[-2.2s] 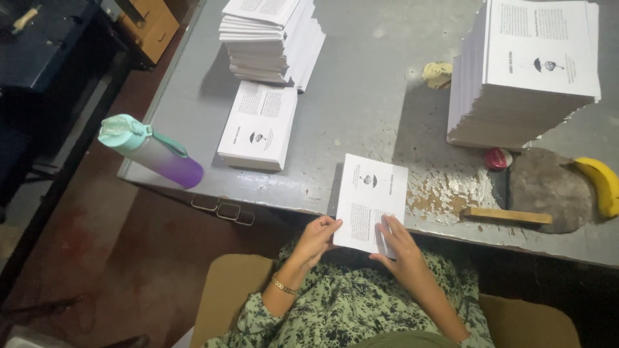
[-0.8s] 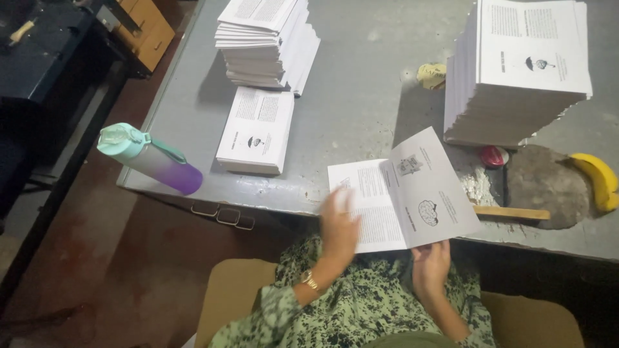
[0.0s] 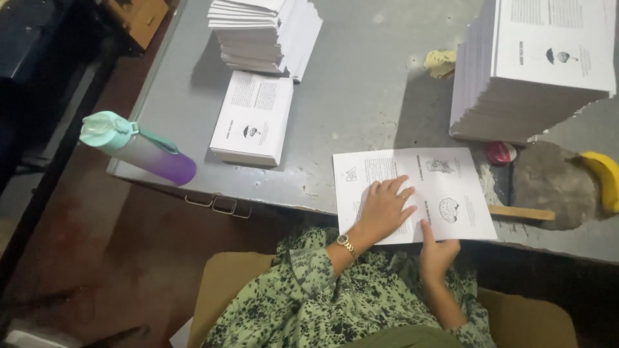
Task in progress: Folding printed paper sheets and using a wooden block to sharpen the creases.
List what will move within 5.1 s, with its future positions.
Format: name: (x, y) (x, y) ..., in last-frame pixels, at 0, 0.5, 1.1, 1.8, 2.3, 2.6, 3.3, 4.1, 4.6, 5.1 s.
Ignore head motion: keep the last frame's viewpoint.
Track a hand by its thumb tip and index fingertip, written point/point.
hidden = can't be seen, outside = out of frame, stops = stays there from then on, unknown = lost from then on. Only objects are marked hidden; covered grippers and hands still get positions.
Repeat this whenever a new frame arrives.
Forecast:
folded printed paper sheet: (414, 195) (415, 191) (381, 198) (376, 197) (375, 200) (375, 202) (368, 205) (371, 210) stops
left hand: (416, 208)/(415, 189) (419, 197)/(415, 170) (408, 193)/(406, 173) (345, 223)/(338, 225) (347, 206)/(334, 189) (346, 195)/(340, 177) (348, 198)/(341, 193) (348, 211)/(336, 206) stops
right hand: (420, 221)/(438, 217) (437, 213)/(451, 213) (418, 222)/(418, 216) (401, 222)/(392, 211) (403, 223)/(395, 210) (406, 224)/(398, 210) (399, 230)/(393, 209) (398, 219)/(410, 210) (403, 223)/(412, 211) (409, 224)/(414, 216)

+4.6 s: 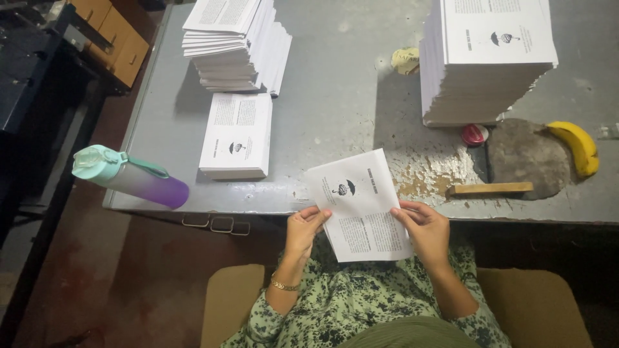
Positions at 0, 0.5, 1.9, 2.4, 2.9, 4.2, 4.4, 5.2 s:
folded printed paper sheet: (361, 207) (361, 208) (361, 208) (361, 187) (361, 181) (357, 171) stops
left hand: (337, 209)/(326, 209) (334, 209)/(324, 208) (332, 206)/(324, 201) (338, 186)/(326, 181) (339, 182)/(327, 174) (359, 171)/(351, 166) (360, 172)/(358, 165) (367, 172)/(367, 163)
right hand: (390, 213)/(398, 201) (395, 212)/(399, 204) (398, 211)/(402, 205) (393, 185)/(395, 181) (390, 180)/(394, 175) (384, 168)/(403, 152) (389, 169)/(412, 150) (458, 204)/(454, 177)

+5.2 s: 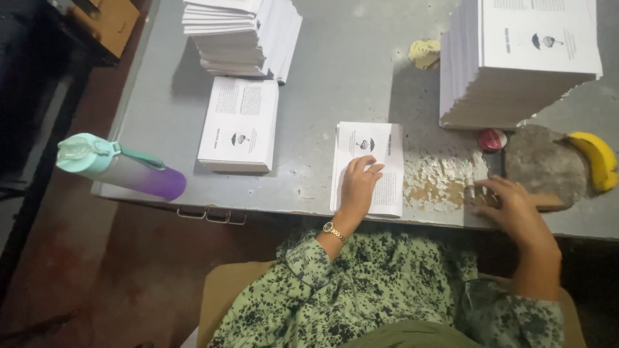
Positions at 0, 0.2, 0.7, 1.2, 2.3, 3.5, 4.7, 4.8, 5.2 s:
folded printed paper sheet: (368, 169) (368, 169) (367, 169) (368, 169) (369, 168) (361, 183) (399, 244) (418, 212) (569, 5)
wooden block: (522, 201) (532, 206) (522, 199) (414, 161) (423, 129) (494, 198) stops
left hand: (380, 174)/(381, 164) (380, 174)/(381, 164) (380, 174)/(380, 164) (374, 175)/(379, 159) (368, 170)/(379, 157) (361, 226)/(369, 194) (355, 254)/(355, 256) (336, 228)/(338, 203) (291, 210)/(287, 193)
right hand: (475, 214)/(474, 185) (486, 215)/(488, 183) (515, 213)/(525, 196) (406, 167)/(393, 164) (417, 128)/(408, 116) (476, 208)/(479, 199) (457, 248)/(444, 219) (489, 229)/(482, 200) (575, 65)/(605, 49)

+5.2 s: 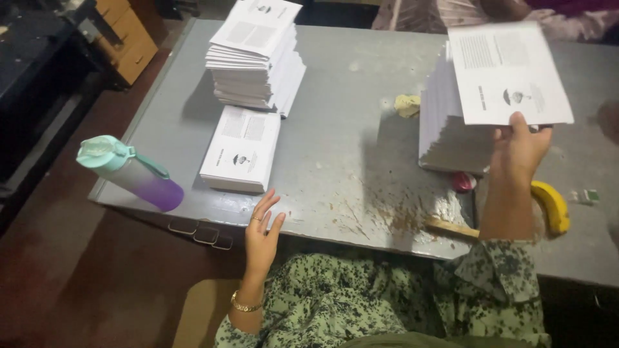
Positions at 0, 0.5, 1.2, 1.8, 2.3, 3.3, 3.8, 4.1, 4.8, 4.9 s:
folded printed paper sheet: (508, 74) (490, 85) stops
folded printed paper sheet: (242, 145) (242, 145) (241, 139) (345, 212) (351, 218) (339, 213) (310, 157) (343, 198) stops
left hand: (281, 216)/(280, 201) (246, 195)/(243, 185) (227, 168)/(206, 154) (317, 234)/(303, 219) (325, 258)/(319, 223) (307, 225)/(309, 221) (302, 203)/(306, 191) (348, 232)/(343, 216) (343, 240)/(343, 232) (342, 239)/(343, 230)
right hand: (512, 115)/(533, 106) (521, 124)/(491, 138) (440, 233)/(439, 213) (367, 249)/(371, 233) (357, 268)/(357, 242) (369, 258)/(368, 238) (422, 258)/(413, 249) (395, 252)/(388, 242) (349, 223)/(337, 208) (348, 217)/(338, 200)

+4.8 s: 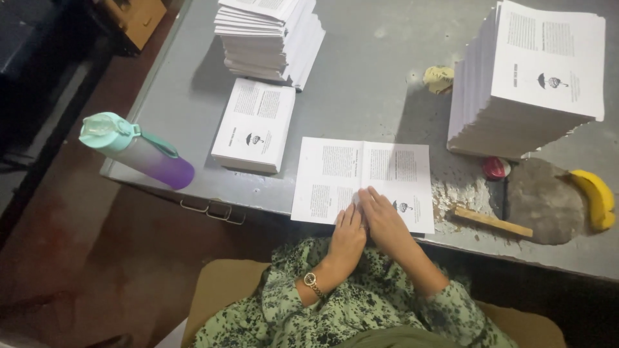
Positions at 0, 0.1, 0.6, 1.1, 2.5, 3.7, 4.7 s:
folded printed paper sheet: (363, 184) (362, 183) (362, 183) (364, 200) (364, 202) (359, 211) (372, 215)
left hand: (363, 229)/(364, 221) (362, 228)/(364, 219) (361, 226)/(365, 211) (333, 227)/(341, 224) (372, 226)/(369, 207) (336, 210)/(337, 204) (343, 216)/(341, 211)
right hand: (370, 213)/(359, 196) (370, 205)/(359, 187) (370, 156)/(362, 143) (482, 253)/(491, 196) (389, 229)/(385, 214) (389, 235)/(380, 217) (404, 230)/(416, 220)

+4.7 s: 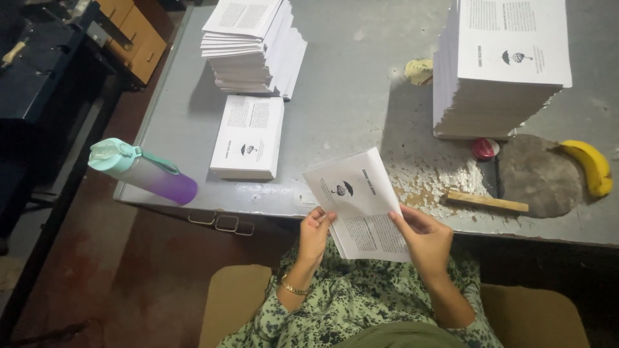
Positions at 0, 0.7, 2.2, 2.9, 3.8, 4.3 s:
folded printed paper sheet: (360, 207) (363, 211) (365, 215) (362, 187) (362, 181) (360, 174)
left hand: (334, 212)/(333, 208) (334, 219)/(333, 216) (333, 217)/(332, 218) (341, 187)/(332, 184) (339, 180)/(331, 176) (337, 174)/(317, 158)
right hand: (387, 216)/(398, 206) (397, 216)/(405, 208) (397, 218)/(402, 213) (395, 183)/(398, 181) (392, 181)/(395, 178) (389, 174)/(407, 156)

